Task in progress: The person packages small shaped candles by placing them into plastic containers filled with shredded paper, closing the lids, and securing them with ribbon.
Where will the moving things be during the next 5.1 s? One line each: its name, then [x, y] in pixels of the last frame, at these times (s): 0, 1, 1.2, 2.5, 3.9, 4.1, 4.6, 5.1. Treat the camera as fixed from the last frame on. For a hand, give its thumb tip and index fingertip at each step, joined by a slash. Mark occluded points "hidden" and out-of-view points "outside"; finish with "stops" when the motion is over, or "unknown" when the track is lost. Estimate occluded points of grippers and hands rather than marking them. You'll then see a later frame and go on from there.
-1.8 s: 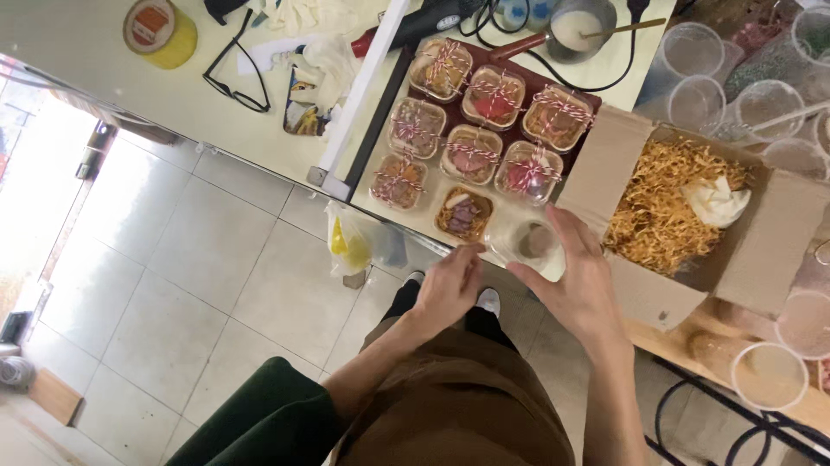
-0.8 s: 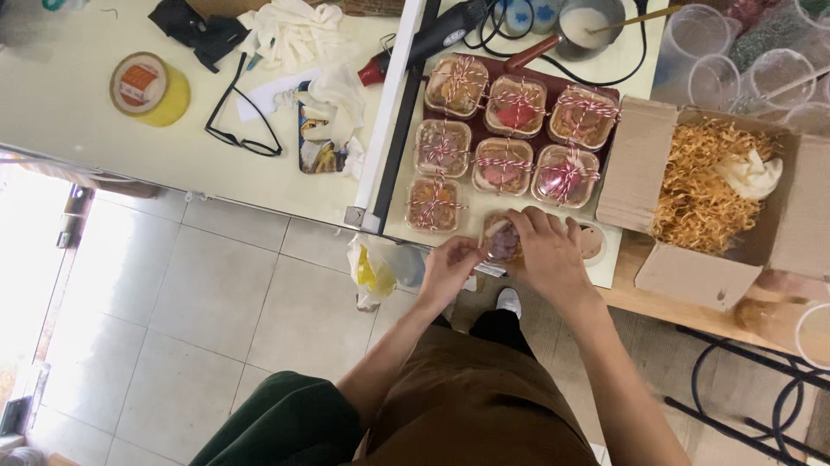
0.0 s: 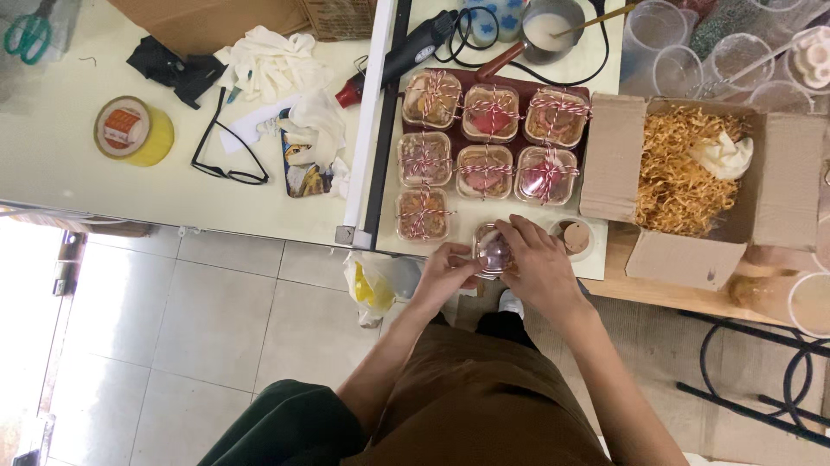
clear square plastic lid: [492, 249] [497, 244] [496, 240] [478, 269] hidden [529, 224] stops
square tan container with shredded paper: [492, 251] [497, 247] [495, 243] [477, 271] hidden [529, 226] stops
purple shaped candle: [490, 252] [496, 247] [494, 243] [477, 272] hidden hidden [509, 230] [509, 230]
left hand: [478, 261]/[472, 250] [496, 273]/[490, 221] [491, 270]/[487, 221] [456, 292]/[475, 249] [722, 153]/[717, 119] [798, 129]/[792, 99] [773, 113]/[761, 91] [797, 103]/[755, 107]
right hand: [508, 274]/[503, 222] [518, 260]/[516, 273] [512, 260]/[512, 273] [508, 255]/[502, 270] [825, 180]/[808, 188] outside outside outside

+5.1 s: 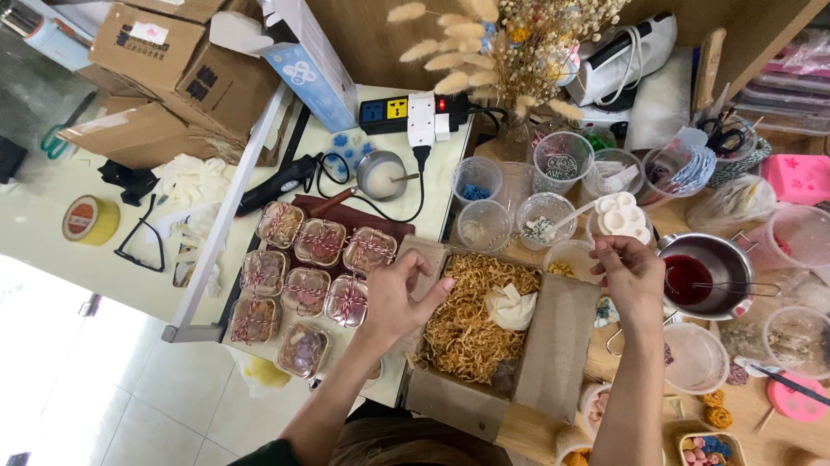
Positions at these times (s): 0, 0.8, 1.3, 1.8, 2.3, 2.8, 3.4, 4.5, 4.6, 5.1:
green and white twine: hidden [538, 222] [499, 253] [435, 295] [444, 304] [363, 326] [298, 340] [416, 297] [402, 294] [351, 291]
left hand: [449, 280]/[427, 279] [500, 221]/[509, 226] [497, 262]/[492, 260] [414, 316]/[411, 287] [378, 320]/[385, 322] [341, 327]/[354, 326] [220, 342]/[242, 335] [248, 293]/[272, 281] [229, 297]/[253, 285] [151, 323]/[172, 308]
right hand: [601, 244]/[597, 243] [615, 264]/[610, 262] [505, 280]/[511, 234] [443, 305]/[438, 294] [508, 270]/[497, 269] [390, 336]/[392, 275] [352, 357]/[352, 353] [497, 346]/[488, 335] [507, 338]/[501, 323] [476, 307]/[483, 279]

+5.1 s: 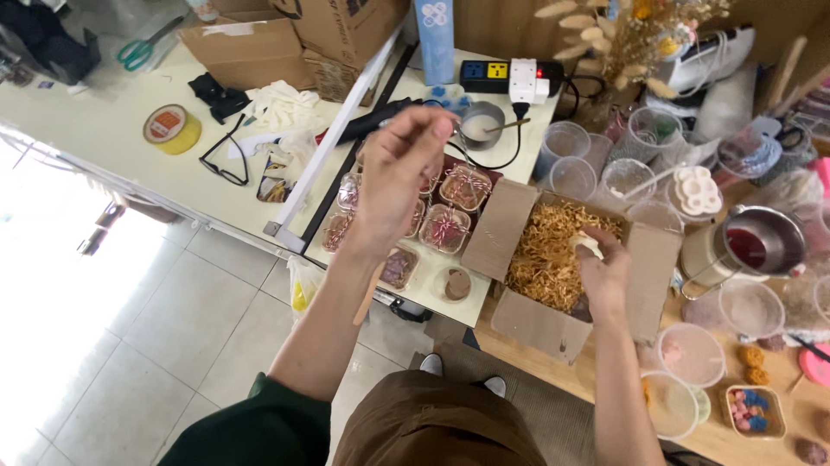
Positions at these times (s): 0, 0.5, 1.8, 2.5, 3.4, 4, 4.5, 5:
clear square plastic lid: [398, 267] [398, 267] [398, 267] [398, 267] [398, 267] [398, 267] [398, 267] [392, 245]
square tan container with shredded paper: [398, 268] [398, 268] [398, 268] [398, 268] [398, 268] [398, 268] [398, 268] [393, 246]
purple shaped candle: [398, 268] [398, 268] [398, 268] [398, 268] [398, 268] [398, 268] [398, 268] [393, 247]
green and white twine: [519, 185] [504, 186] [445, 58] [514, 39] [513, 165] [490, 234] [485, 237] [478, 224]
left hand: [446, 123]/[457, 120] [450, 164]/[458, 167] [389, 96]/[398, 104] [495, 129]/[506, 144] [496, 245]/[471, 209] [531, 444]/[553, 409] [531, 424]/[546, 408] [404, 254]/[380, 237]
right hand: [582, 245]/[589, 224] [528, 211]/[519, 208] [480, 31]/[476, 53] outside [524, 94]/[519, 98] [508, 142]/[503, 149] [504, 152]/[499, 159] [500, 179]/[497, 185]

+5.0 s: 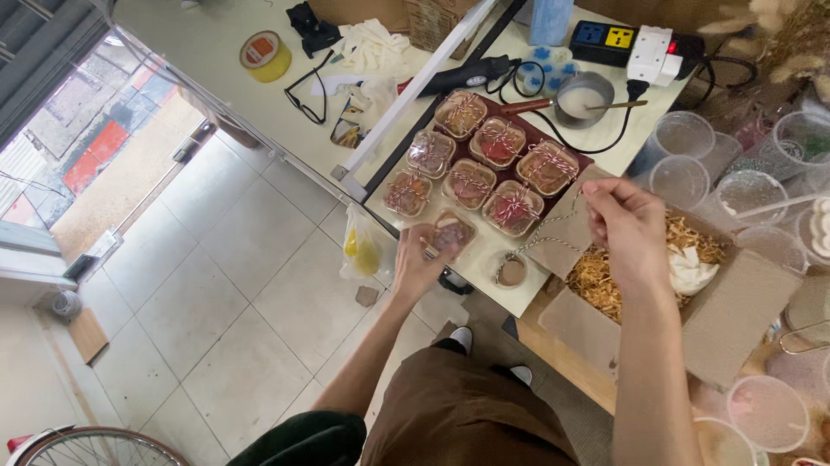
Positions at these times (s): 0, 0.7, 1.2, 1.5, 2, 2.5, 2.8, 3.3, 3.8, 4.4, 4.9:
clear square plastic lid: [450, 234] [434, 217] [414, 159] [405, 165] [410, 153] [431, 118] stops
square tan container with shredded paper: [450, 236] [437, 223] [452, 202] [436, 224] [436, 224] [451, 222] [452, 224] [443, 229] [453, 231] [438, 206] [439, 204]
purple shaped candle: [450, 237] [439, 222] [447, 203] hidden hidden hidden hidden [454, 245] [455, 245] [441, 226] [443, 226]
green and white twine: [551, 233] [507, 213] [469, 193] [449, 182] [472, 181] [498, 160] stops
left hand: [461, 247]/[438, 224] [450, 247]/[414, 213] [415, 224]/[430, 152] [416, 226]/[433, 158] [435, 213]/[437, 147] [437, 255]/[444, 212] [440, 265]/[454, 222] [421, 251]/[433, 245] [440, 180]/[453, 192] [441, 187]/[462, 210] [441, 188]/[462, 204]
right hand: [589, 187]/[584, 193] [537, 185]/[531, 188] [470, 121]/[471, 118] [516, 196]/[522, 195] [538, 231]/[545, 227] [459, 249]/[495, 257] [446, 239]/[488, 246] [451, 272]/[476, 260] [466, 268]/[487, 244] [429, 217]/[467, 188] [427, 229]/[451, 195]

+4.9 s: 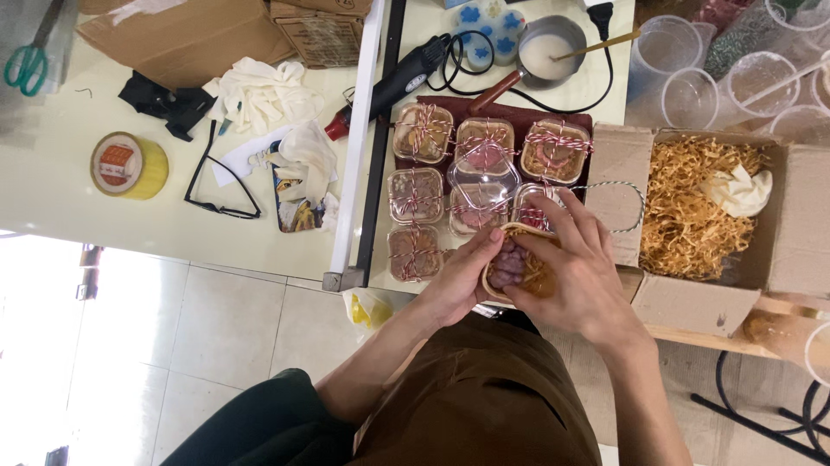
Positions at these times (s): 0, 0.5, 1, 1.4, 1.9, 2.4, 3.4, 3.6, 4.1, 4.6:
square tan container with shredded paper: [521, 264] [513, 254] [427, 220] [464, 235] [495, 252] [470, 234] [452, 234] [459, 239] [462, 247] [456, 242]
purple shaped candle: [508, 264] [517, 252] [429, 218] [465, 233] [499, 247] [474, 232] [467, 230] [469, 240] [467, 247] [480, 240]
small white oblong piece: hidden hidden hidden [528, 248] [484, 213] [451, 211] [439, 255] [439, 257] [445, 267] [439, 263]
left hand: [493, 232]/[513, 229] [478, 221]/[508, 224] [388, 201]/[421, 196] [421, 208]/[456, 208] [461, 212]/[494, 217] [431, 204]/[468, 203] [412, 200]/[475, 207] [418, 197]/[482, 209] [428, 196]/[482, 207] [429, 195]/[478, 203]
right hand: [515, 293]/[517, 240] [519, 288]/[523, 233] [525, 295]/[522, 290] [529, 258]/[526, 246] [507, 221]/[498, 213] [485, 229]/[495, 196] [475, 255]/[466, 242] [488, 245]/[479, 209] [467, 271]/[478, 226] [482, 277]/[487, 215]

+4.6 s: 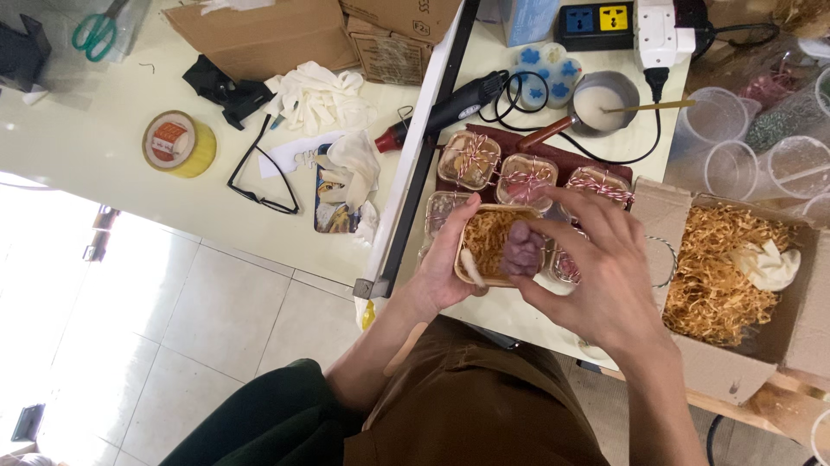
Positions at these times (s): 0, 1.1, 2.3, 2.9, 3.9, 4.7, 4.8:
square tan container with shredded paper: [499, 246] [424, 223] [511, 253] [501, 243] [506, 258] [453, 228] [455, 228]
purple shaped candle: [523, 249] [429, 222] [515, 252] [504, 239] [508, 266] [458, 232] [460, 232]
small white oblong piece: [471, 265] [401, 245] [485, 274] [478, 264] [497, 236] [439, 216] [441, 216]
small brown disc: hidden [481, 279] [548, 238] hidden hidden hidden hidden
left hand: [474, 198]/[518, 214] [388, 179]/[449, 192] [485, 207]/[525, 224] [466, 193]/[519, 212] [487, 200]/[529, 225] [417, 182]/[478, 196] [415, 181]/[480, 194]
right hand: [518, 284]/[534, 225] [485, 291]/[494, 278] [543, 229]/[548, 216] [493, 284]/[498, 276] [503, 234]/[524, 232] [514, 225]/[555, 165] [506, 227]/[548, 155]

